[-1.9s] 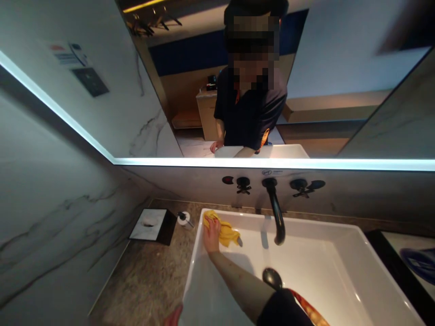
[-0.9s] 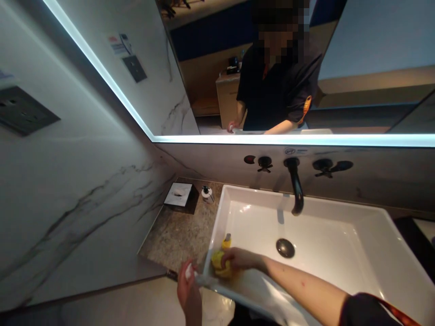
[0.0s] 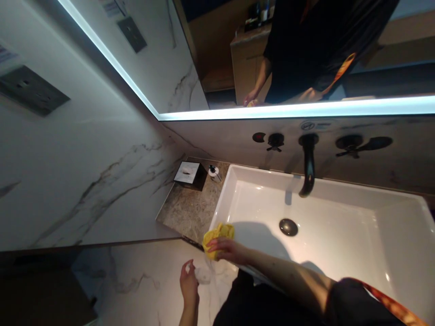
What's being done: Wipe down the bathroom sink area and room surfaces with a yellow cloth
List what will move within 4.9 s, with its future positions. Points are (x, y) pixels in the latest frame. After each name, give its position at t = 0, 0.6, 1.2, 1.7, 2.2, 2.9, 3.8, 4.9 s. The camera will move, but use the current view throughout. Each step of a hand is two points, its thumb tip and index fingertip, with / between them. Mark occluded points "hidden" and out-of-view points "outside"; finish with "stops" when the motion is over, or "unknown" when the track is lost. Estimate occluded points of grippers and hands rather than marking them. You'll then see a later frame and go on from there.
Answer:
yellow cloth: (217, 239) (322, 280) (228, 236) (389, 318) (257, 219) (360, 241) (387, 304) (277, 214)
crumpled white tissue: (200, 274) (204, 232) (194, 245) (204, 226) stops
left hand: (194, 260)/(193, 259) (205, 229)/(205, 226) (197, 245)/(189, 234) (203, 230)/(203, 223) (208, 223)/(204, 226) stops
right hand: (217, 256)/(209, 253) (328, 286)/(325, 271) (226, 247)/(219, 245) outside (247, 234)/(239, 228) (349, 246)/(332, 231) (401, 320)/(399, 325) (279, 225)/(275, 218)

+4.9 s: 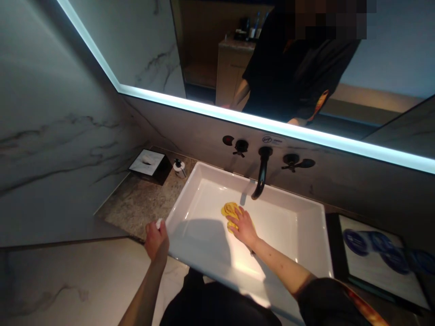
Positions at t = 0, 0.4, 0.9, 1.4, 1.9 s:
yellow cloth: (231, 214) (250, 238) (207, 192) (241, 257) (255, 216)
right hand: (232, 225)/(229, 218) (254, 233)/(249, 231) (209, 198)/(205, 188) (246, 267)/(235, 266) (250, 223)/(245, 215)

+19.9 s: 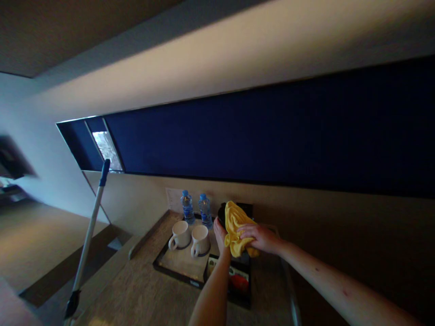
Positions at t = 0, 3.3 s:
yellow cloth: (239, 229) outside
left hand: (229, 229)/(219, 218) (166, 186)/(175, 190)
right hand: (242, 243)/(236, 241) (220, 324)/(228, 306)

